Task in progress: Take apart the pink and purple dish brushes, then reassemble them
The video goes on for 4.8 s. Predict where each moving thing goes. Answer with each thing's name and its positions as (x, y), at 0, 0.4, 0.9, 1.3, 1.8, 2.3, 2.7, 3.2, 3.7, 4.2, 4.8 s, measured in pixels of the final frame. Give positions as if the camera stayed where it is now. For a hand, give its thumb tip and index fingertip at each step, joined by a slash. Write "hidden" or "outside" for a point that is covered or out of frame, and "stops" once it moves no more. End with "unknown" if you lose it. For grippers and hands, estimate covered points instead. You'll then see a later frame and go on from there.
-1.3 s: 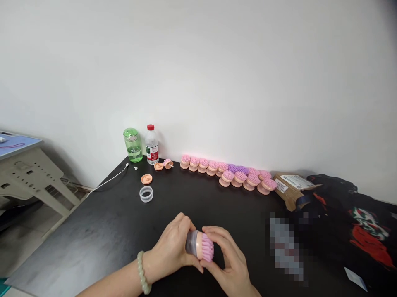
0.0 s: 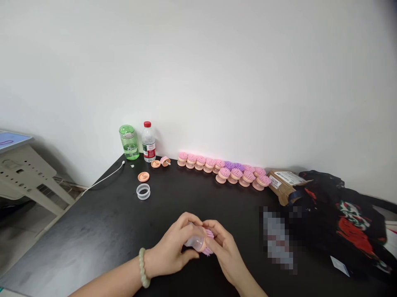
pink bristle brush head: (208, 242) (211, 237) (210, 237) (210, 245) (179, 231) (177, 232) (174, 225) (178, 233) (178, 223) (179, 225) (177, 228)
clear plastic brush cylinder: (195, 240) (198, 232) (198, 230) (198, 236) (177, 214) (182, 219) (179, 213) (187, 223) (189, 227) (189, 229) (187, 233)
peach round brush cap: (143, 177) (143, 177) (143, 177) (143, 177) (143, 177) (143, 177) (156, 174) (198, 218) (199, 229) (198, 231) (196, 236)
left hand: (202, 253)/(204, 237) (199, 242)/(201, 220) (201, 248)/(201, 214) (201, 250)/(207, 229) (177, 206)/(181, 204) (179, 203)/(187, 218) (181, 214)/(181, 209) (190, 230)/(189, 216) (195, 235)/(191, 220) (194, 234)/(191, 223) (194, 238)/(189, 227)
right hand: (202, 236)/(200, 228) (209, 230)/(205, 223) (210, 227)/(203, 225) (208, 231)/(201, 231) (206, 212)/(199, 214) (139, 173)/(138, 169) (146, 172)/(148, 168) (199, 224)/(205, 226) (195, 238)/(197, 218) (191, 242)/(196, 223) (192, 246)/(191, 229)

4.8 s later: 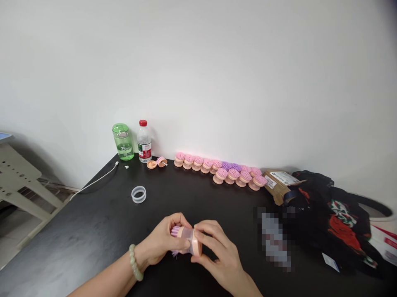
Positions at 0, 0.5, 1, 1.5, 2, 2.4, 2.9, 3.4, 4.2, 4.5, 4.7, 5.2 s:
pink bristle brush head: (177, 235) (186, 242) (179, 224) (200, 192) (210, 171) stops
clear plastic brush cylinder: (188, 240) (196, 241) (185, 222) (197, 198) (208, 176) stops
peach round brush cap: (197, 243) (202, 239) (188, 220) (195, 200) (207, 179) stops
pink bristle brush head: (161, 162) (161, 162) (161, 162) (161, 162) (161, 162) (161, 162) (161, 162) (163, 168) (198, 228) (202, 236) (202, 242) (200, 241)
clear plastic brush cylinder: (138, 195) (138, 195) (138, 195) (138, 195) (138, 195) (138, 195) (169, 211) (170, 209) (183, 234) (184, 235) (183, 241) (183, 241)
left hand: (195, 245)/(189, 233) (193, 245)/(201, 241) (179, 231)/(186, 211) (178, 233)/(189, 211) (178, 238)/(194, 220) (159, 207)/(167, 193) (169, 223)/(169, 205) (169, 222)/(173, 201) (198, 255)/(192, 228) (198, 258)/(189, 230) (197, 254)/(190, 237) (195, 246)/(190, 237)
right hand: (192, 254)/(192, 236) (197, 225)/(193, 234) (197, 233)/(190, 215) (200, 198)/(202, 195) (198, 190)/(199, 181) (192, 196)/(193, 188) (180, 187)/(179, 177) (160, 171)/(160, 166) (193, 236)/(203, 223) (194, 249)/(201, 221) (194, 260)/(198, 227) (193, 256)/(198, 227)

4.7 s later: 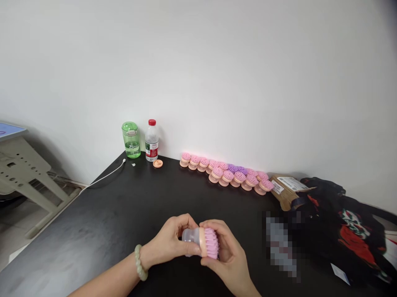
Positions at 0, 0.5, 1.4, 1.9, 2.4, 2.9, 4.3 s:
pink bristle brush head: (209, 243) (207, 242) (212, 234) (212, 233) (212, 232) (209, 230) (168, 204)
clear plastic brush cylinder: (191, 240) (190, 241) (196, 231) (196, 235) (196, 237) (194, 233) (182, 203)
peach round brush cap: (158, 163) (158, 163) (158, 163) (158, 163) (158, 163) (158, 163) (169, 185)
left hand: (205, 255)/(197, 237) (203, 246)/(197, 237) (193, 220)/(196, 223) (197, 227)/(197, 228) (200, 233)/(199, 228) (205, 250)/(197, 220) (183, 211)/(172, 194)
right hand: (202, 260)/(206, 227) (201, 256)/(206, 228) (204, 244)/(216, 219) (205, 244)/(217, 219) (207, 241)/(219, 217) (205, 238)/(216, 215) (169, 189)/(167, 178)

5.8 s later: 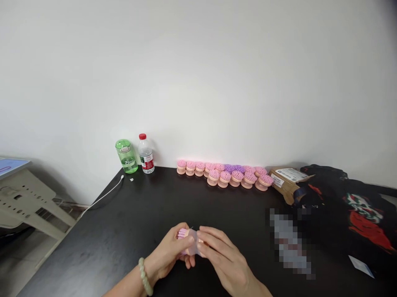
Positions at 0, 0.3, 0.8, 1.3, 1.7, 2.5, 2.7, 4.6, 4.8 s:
pink bristle brush head: (184, 238) (187, 238) (194, 252) (188, 230) (192, 242) (188, 241) (196, 249) (203, 179) (210, 195)
clear plastic brush cylinder: (193, 243) (197, 242) (206, 251) (200, 232) (204, 243) (200, 240) (208, 245) (207, 184) (219, 202)
peach round brush cap: (201, 244) (205, 246) (218, 256) (217, 238) (220, 249) (219, 246) (225, 250) (219, 187) (241, 208)
left hand: (197, 235)/(191, 239) (202, 258)/(192, 233) (202, 261)/(208, 255) (205, 245)/(194, 224) (205, 255)/(201, 236) (206, 254)/(197, 233) (198, 250)/(207, 243) (209, 185)/(205, 174) (221, 202)/(214, 194)
right hand: (210, 252)/(196, 243) (203, 254)/(202, 228) (207, 227)/(199, 245) (208, 242)/(205, 218) (208, 235)/(199, 243) (206, 241)/(200, 230) (210, 231)/(201, 244) unknown

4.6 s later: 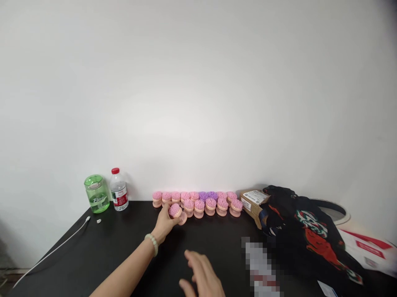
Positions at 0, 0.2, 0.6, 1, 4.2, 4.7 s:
pink bristle brush head: (176, 211) (178, 230) (178, 254) (169, 221) (178, 204) (178, 204)
clear plastic brush cylinder: (180, 217) (186, 237) (189, 263) (173, 227) (178, 211) (178, 211)
peach round brush cap: (183, 219) (191, 241) (195, 266) (175, 228) (178, 214) (178, 214)
clear plastic brush cylinder: (235, 210) (235, 210) (235, 210) (235, 210) (152, 289) (147, 295)
peach round brush cap: (234, 213) (234, 213) (234, 213) (234, 213) (161, 291) outside
left hand: (181, 217)/(178, 206) (187, 237)/(184, 228) (191, 277)/(183, 250) (171, 227)/(172, 216) unknown

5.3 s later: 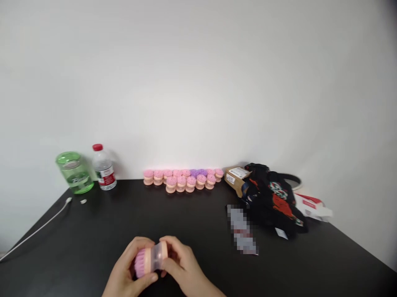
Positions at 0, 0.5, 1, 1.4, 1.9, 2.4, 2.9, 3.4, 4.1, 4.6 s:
pink bristle brush head: (143, 262) (142, 263) (135, 265) (134, 263) (140, 253) (146, 256) (147, 262) (145, 261) (131, 247) (139, 248)
clear plastic brush cylinder: (156, 257) (157, 259) (149, 261) (147, 260) (154, 252) (160, 255) (163, 259) (159, 268) (185, 228) (177, 246)
peach round brush cap: (164, 254) (167, 255) (173, 249) (171, 250) (167, 248) (163, 244) stops
left hand: (157, 266)/(153, 249) (158, 272)/(153, 252) (140, 242)/(148, 258) (138, 242)/(146, 256) (148, 247)/(150, 244) (159, 265)/(154, 248) (161, 275)/(158, 250) (155, 262)/(155, 256) (139, 250)/(138, 236) (140, 260)/(142, 237)
right hand: (158, 260)/(157, 247) (163, 265)/(160, 245) (172, 258)/(169, 239) (175, 258)/(164, 242) (167, 260)/(170, 247) (164, 263)/(164, 240) (162, 274)/(158, 248) (161, 284)/(160, 253) (186, 238)/(187, 225) (180, 253)/(172, 234)

